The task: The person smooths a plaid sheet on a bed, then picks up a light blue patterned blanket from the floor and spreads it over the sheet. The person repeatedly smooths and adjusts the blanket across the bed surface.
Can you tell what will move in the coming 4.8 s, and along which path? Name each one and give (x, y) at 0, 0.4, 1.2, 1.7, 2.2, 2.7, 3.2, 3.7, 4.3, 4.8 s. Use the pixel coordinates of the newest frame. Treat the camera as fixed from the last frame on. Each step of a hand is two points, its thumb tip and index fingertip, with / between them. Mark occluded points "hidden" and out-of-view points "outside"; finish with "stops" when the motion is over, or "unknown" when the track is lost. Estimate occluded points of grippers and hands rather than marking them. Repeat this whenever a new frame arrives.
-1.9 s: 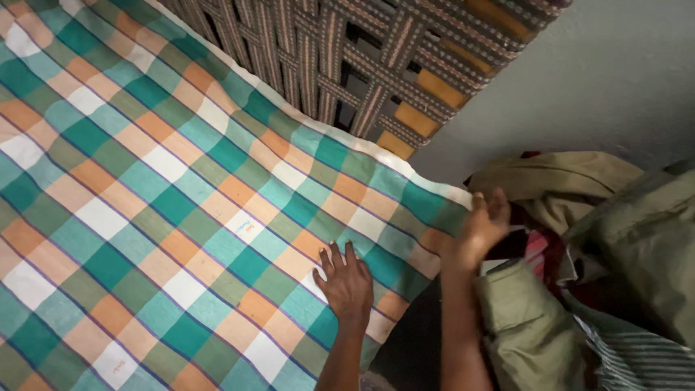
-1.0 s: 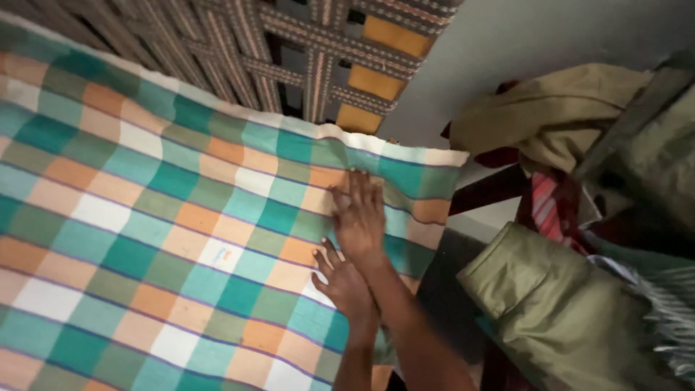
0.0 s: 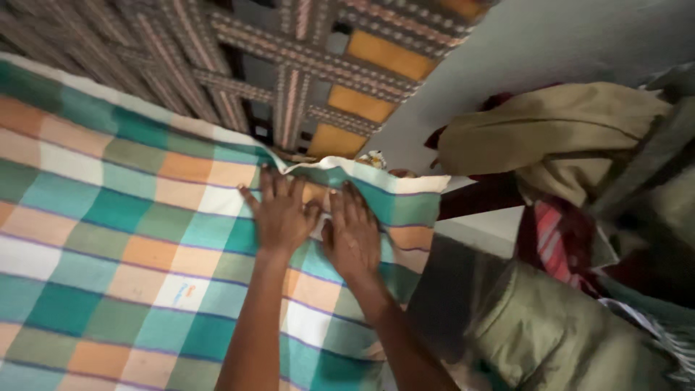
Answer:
green and orange plaid sheet: (179, 250) (165, 252) (177, 258) (193, 259) (190, 306) (130, 345) (117, 376) outside outside outside
left hand: (315, 207)/(299, 178) (316, 205)/(303, 174) (321, 218)/(311, 189) (323, 222)/(320, 196) (306, 230)/(302, 206) (206, 336)/(204, 314) (182, 284)/(177, 263) (138, 298)/(109, 279) (136, 299)/(116, 277) (135, 345)/(103, 327)
right hand: (330, 227)/(336, 192) (331, 226)/(336, 191) (336, 224)/(344, 194) (340, 219)/(345, 193) (326, 213)/(335, 193) (207, 269)/(218, 235) (193, 243)/(202, 219) (163, 287)/(160, 252) (144, 355)/(144, 314) (144, 351)/(139, 316)

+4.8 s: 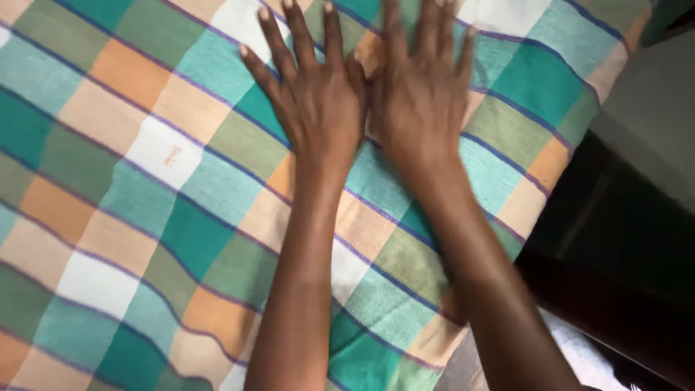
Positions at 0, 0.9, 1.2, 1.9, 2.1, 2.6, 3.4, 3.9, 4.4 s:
green and orange plaid sheet: (255, 190) (304, 282) (310, 292) (298, 308) (251, 337) (234, 361) (153, 309) (159, 241) (178, 184)
left hand: (351, 60)/(326, 10) (239, 297)/(201, 259) unknown
right hand: (374, 62)/outside (334, 203)/(330, 144) (377, 176)/(386, 117) (325, 222)/(332, 165) (312, 245)/(299, 197) (322, 236)/(321, 188) (267, 196)/(264, 144) (249, 171)/(235, 133) (263, 33)/outside

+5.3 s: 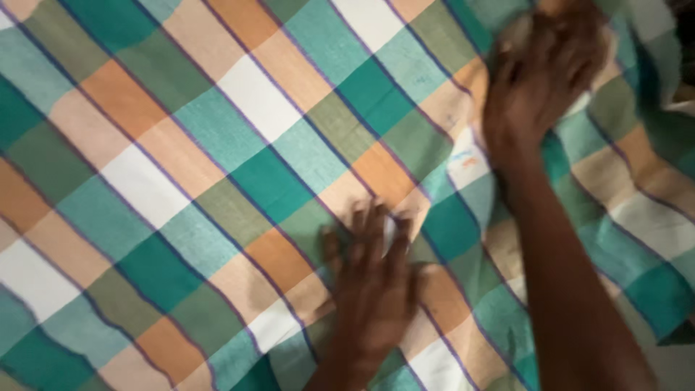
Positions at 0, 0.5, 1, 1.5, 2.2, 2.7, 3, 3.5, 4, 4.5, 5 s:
green and orange plaid sheet: (304, 185) (327, 200) (319, 172) (246, 181) (348, 281) (321, 382) outside outside outside outside outside
left hand: (424, 267)/(407, 224) (468, 310)/(455, 277) (515, 341)/(484, 283) (515, 356)/(512, 302) (488, 361)/(482, 319) outside/(437, 390) outside outside outside outside outside
right hand: (504, 52)/(532, 20) (559, 95)/(593, 49) (624, 138)/(679, 107) (614, 172)/(640, 160) (535, 300)/(555, 281) (515, 354)/(545, 338) (506, 374)/(513, 363) outside outside outside outside

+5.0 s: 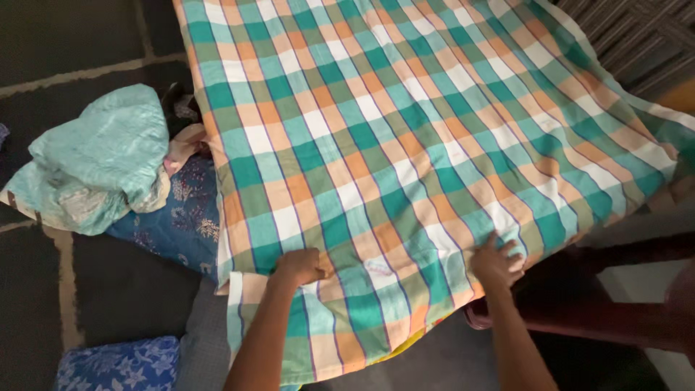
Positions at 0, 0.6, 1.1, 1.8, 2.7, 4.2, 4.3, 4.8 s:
green and orange plaid sheet: (396, 163) (404, 143) (392, 134) (315, 87) (284, 64) (403, 56) stops
light blue patterned blanket: (98, 161) (98, 161) (98, 161) (98, 161) (98, 161) (112, 164) (117, 168) (114, 157)
left hand: (323, 273)/(314, 266) (285, 236)/(291, 234) (275, 232)/(291, 233) (220, 220)/(232, 227) (158, 212)/(159, 208) (94, 188)/(90, 184) (90, 176)/(82, 168) (39, 75)/outside
right hand: (471, 245)/(491, 228) (304, 264)/(315, 238) (305, 262)/(314, 235) (216, 190)/(228, 163) (236, 161)/(242, 147) (79, 108)/(81, 110) (65, 84)/(79, 87) outside

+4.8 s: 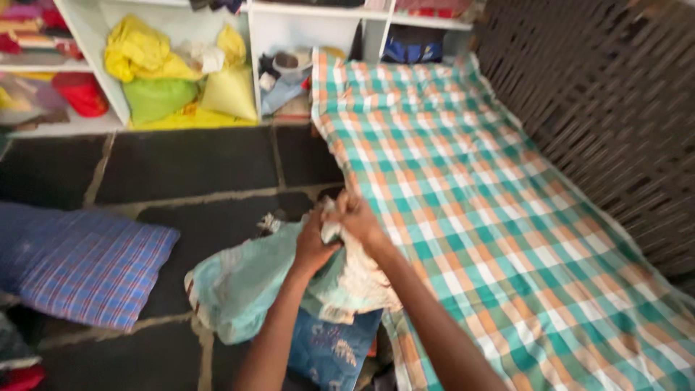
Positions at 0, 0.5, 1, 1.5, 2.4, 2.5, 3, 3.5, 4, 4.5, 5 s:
light blue patterned blanket: (277, 277) (290, 273) (323, 225) (305, 247) (350, 195) (356, 197) (366, 169) (390, 103) (445, 159) (473, 262) (504, 243)
left hand: (341, 241)/(323, 209) (313, 225)/(310, 220) (273, 141)/(288, 136) (220, 166)/(247, 158) (346, 151)/(351, 148) (350, 148)/(355, 146) (376, 163)/(377, 159) (417, 180)/(417, 175) (464, 193)/(462, 186) (488, 174)/(489, 167) (522, 194)/(525, 189)
right hand: (331, 212)/(342, 212) (354, 282)/(367, 247) (319, 292)/(347, 250) (369, 240)/(400, 215) (456, 135)/(476, 90) (456, 181)/(476, 135) (411, 278)/(422, 234) (531, 112)/(503, 104) (578, 247)/(604, 243) (595, 305)/(587, 308) (535, 287)/(549, 281)

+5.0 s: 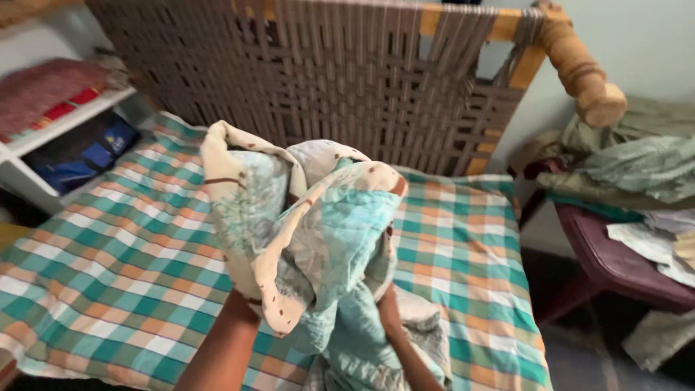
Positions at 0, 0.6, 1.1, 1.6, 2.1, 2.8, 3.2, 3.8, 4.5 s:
light blue patterned blanket: (326, 261) (369, 249) (334, 246) (323, 237) (377, 249) (320, 285) (328, 277) (353, 278) (371, 263)
left hand: (304, 235)/(301, 222) (353, 245)/(346, 234) (332, 248)/(322, 234) (254, 197)/(236, 171) (273, 151)/(259, 114) (395, 328)/(369, 313) (410, 335)/(384, 336) (459, 306)/(453, 298) (410, 281)/(408, 286)
right hand: (375, 289)/(378, 272) (400, 290)/(419, 279) (397, 290)/(406, 298) (494, 234)/(492, 231) (536, 159)/(539, 158) (432, 321)/(436, 317) (427, 332)/(427, 332) (462, 305)/(452, 306) (495, 290)/(493, 283)

